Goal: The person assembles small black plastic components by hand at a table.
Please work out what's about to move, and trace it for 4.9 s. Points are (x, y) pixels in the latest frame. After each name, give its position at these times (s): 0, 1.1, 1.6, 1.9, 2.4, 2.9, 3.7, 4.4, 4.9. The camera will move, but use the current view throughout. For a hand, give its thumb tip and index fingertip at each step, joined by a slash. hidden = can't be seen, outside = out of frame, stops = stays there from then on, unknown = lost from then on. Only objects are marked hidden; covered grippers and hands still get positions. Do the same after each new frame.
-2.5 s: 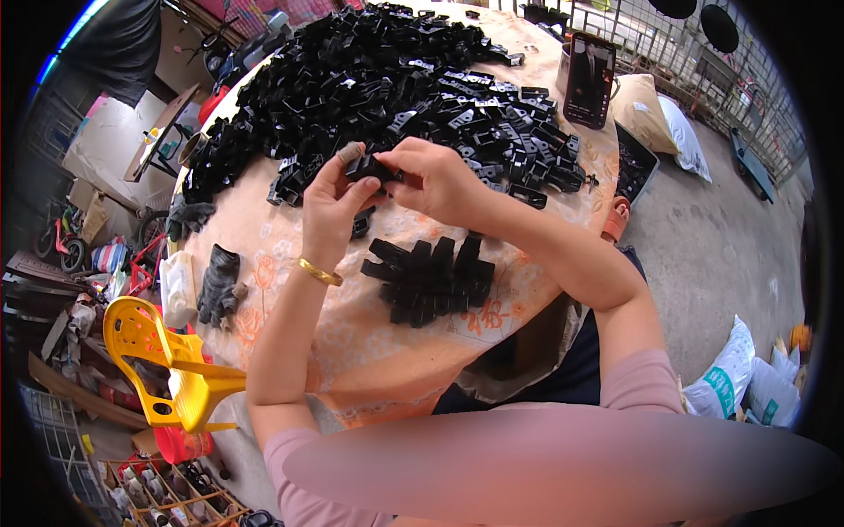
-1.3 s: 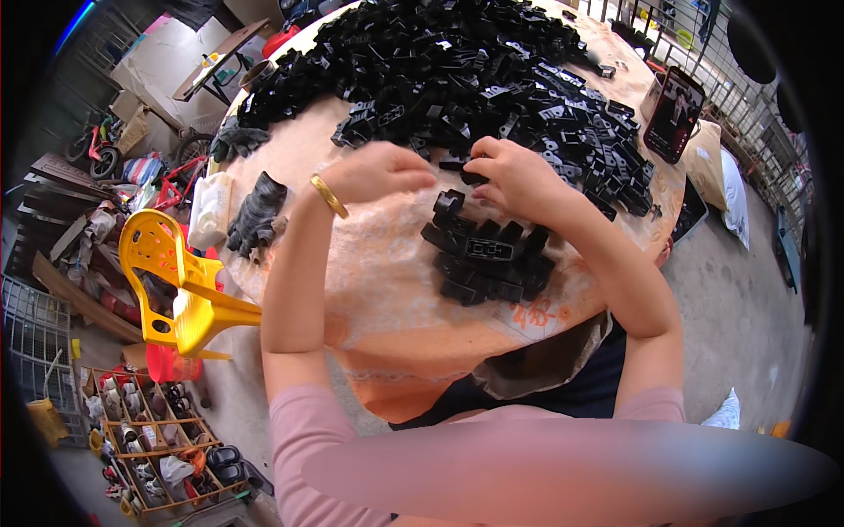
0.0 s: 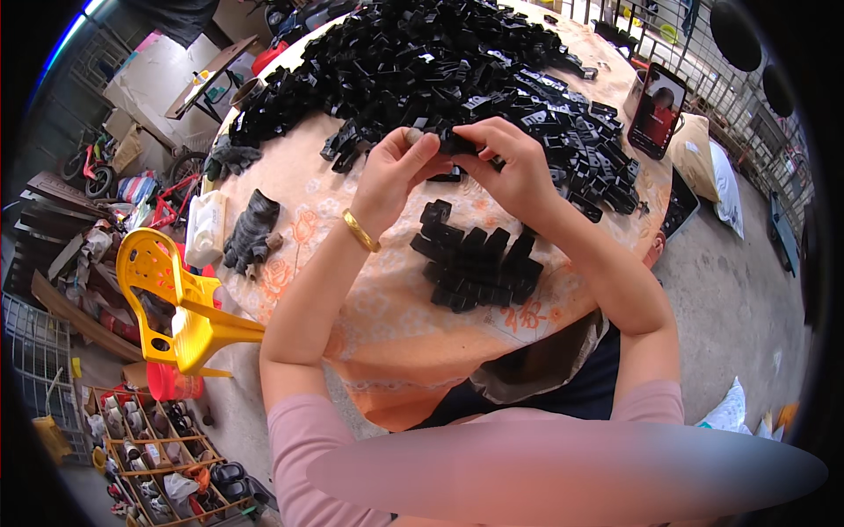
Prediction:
black plastic housing: (446, 141) hidden (417, 212) stops
black plastic housing: hidden hidden (353, 152) (409, 161) (441, 141) (427, 153) hidden hidden hidden
black plastic frame piece: hidden hidden (438, 182) (442, 156) (458, 144) (453, 165) hidden hidden hidden
black plastic housing: hidden hidden hidden hidden hidden (334, 147) (330, 145) (434, 144) (438, 143)
black plastic frame piece: hidden hidden hidden hidden hidden hidden (449, 164) (446, 149) (448, 147)
left hand: (428, 136)/(432, 140) (456, 226)/(467, 194) (359, 163)/(349, 152) (412, 172)/(416, 147) (439, 162)/(437, 129) (445, 154)/(439, 137) (333, 145)/(326, 142) (419, 136)/(428, 123) (446, 150)/(445, 127)
right hand: (462, 157)/(459, 129) (460, 170)/(449, 155) (451, 196)/(439, 177) (456, 161)/(446, 149) (453, 162)/(456, 142) (451, 184)/(448, 154) (460, 175)/(451, 164) (455, 153)/(445, 142) (456, 159)/(453, 153)

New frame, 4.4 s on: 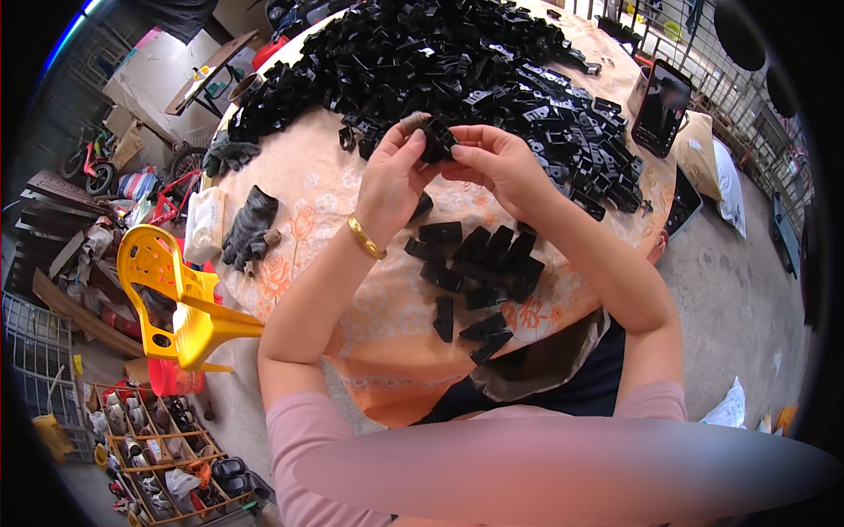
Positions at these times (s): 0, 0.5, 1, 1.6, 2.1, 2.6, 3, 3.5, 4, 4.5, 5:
black plastic housing: (434, 140) (438, 139) (473, 231) (476, 244) (476, 244) (476, 244) (476, 244) (476, 244) (476, 244) (476, 244) hidden
black plastic housing: hidden hidden hidden (405, 141) (441, 146) (432, 138) (443, 155) (441, 150) (446, 163) (439, 159) (459, 188)
black plastic frame piece: hidden hidden hidden (455, 152) (457, 162) (461, 169) (458, 150) (454, 147) (464, 162) (459, 160) hidden
left hand: (419, 131)/(428, 118) (446, 145)/(445, 122) (479, 240)/(492, 215) (415, 142)/(406, 123) (435, 157)/(448, 137) (435, 151)/(441, 119) (463, 169)/(451, 141) (459, 165)/(441, 127) (436, 140)/(458, 142) (446, 151)/(458, 149) (475, 255)/(497, 229)
right hand: (455, 149)/(445, 137) (456, 155)/(453, 149) (490, 138)/(488, 126) (461, 162)/(464, 151) (472, 166)/(463, 153) (478, 159)/(466, 149) (473, 147)/(462, 138) (472, 152)/(463, 144) (467, 174)/(455, 148) (460, 176)/(455, 150) (534, 204)/(508, 196)

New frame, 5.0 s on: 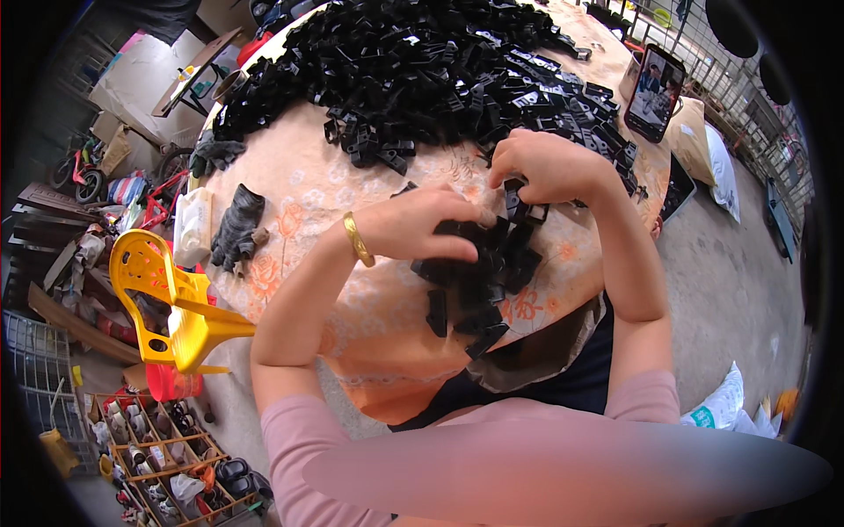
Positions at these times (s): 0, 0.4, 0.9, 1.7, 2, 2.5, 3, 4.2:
black plastic housing: (448, 178) (464, 201) stops
black plastic housing: (394, 161) (402, 156) (425, 139) (431, 135) (441, 157) (450, 227) hidden hidden
black plastic frame piece: hidden (469, 144) (442, 143) (445, 139) (448, 165) (458, 231) hidden hidden
black plastic housing: hidden hidden hidden hidden hidden (393, 146) (403, 136) (421, 123)
black plastic frame piece: hidden (542, 206) (542, 206) (542, 206) (542, 206) (522, 191) (433, 140) (443, 119)
left hand: (467, 246)/(489, 219) (389, 170)/(400, 154) (442, 154)/(427, 131) (433, 139)/(428, 108) (431, 151)/(434, 109) (409, 150)/(408, 137) (404, 159)/(413, 137) (421, 140)/(411, 107)
right hand: (526, 192)/(499, 185) (482, 149)/(472, 139) (453, 141)/(443, 135) (449, 147)/(442, 129) (479, 178)/(467, 157) (522, 212)/(509, 187) (435, 152)/(417, 132) (447, 109)/(437, 116)

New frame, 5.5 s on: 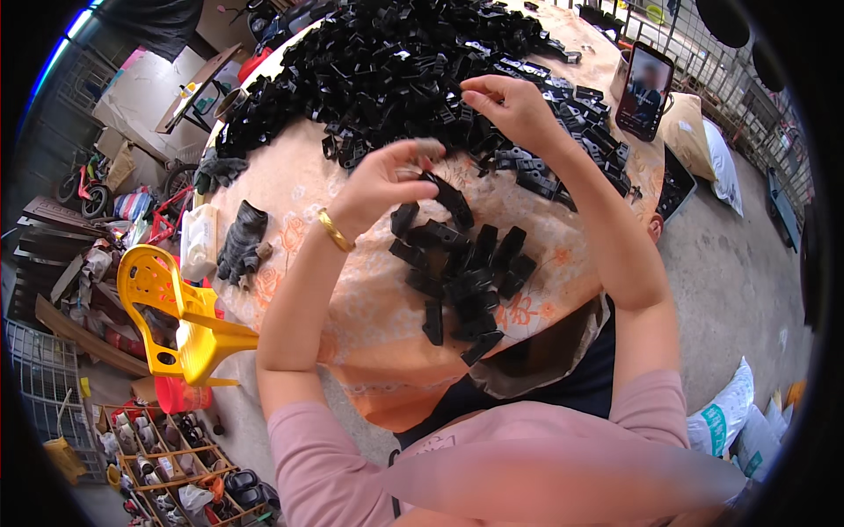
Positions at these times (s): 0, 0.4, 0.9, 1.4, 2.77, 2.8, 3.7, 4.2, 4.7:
black plastic housing: (446, 192) (466, 210) stops
black plastic housing: hidden (413, 151) (406, 135) (416, 143) (413, 145) (420, 152) (425, 220) stops
black plastic frame piece: hidden (456, 117) (445, 112) (429, 144) (423, 154) (427, 163) hidden hidden hidden
black plastic housing: hidden hidden hidden hidden hidden hidden (425, 126) (428, 147) (434, 136)
black plastic frame piece: hidden hidden hidden hidden hidden hidden (464, 98) (460, 131) (444, 136)
left hand: (428, 184)/(434, 144) (413, 162)/(415, 141) (416, 148)/(402, 138) (417, 152)/(412, 124) (410, 145)/(409, 120) (416, 154)/(414, 127) (427, 133)/(426, 123) (410, 129)/(428, 134) (438, 157)/(439, 137)
right hand: (458, 97)/(459, 97) (448, 127)/(463, 108) (456, 116)/(453, 105) (440, 141)/(426, 128) (429, 138)/(432, 140) (439, 132)/(445, 136) (454, 110)/(454, 81) (455, 145)/(435, 126) (447, 151)/(426, 115)

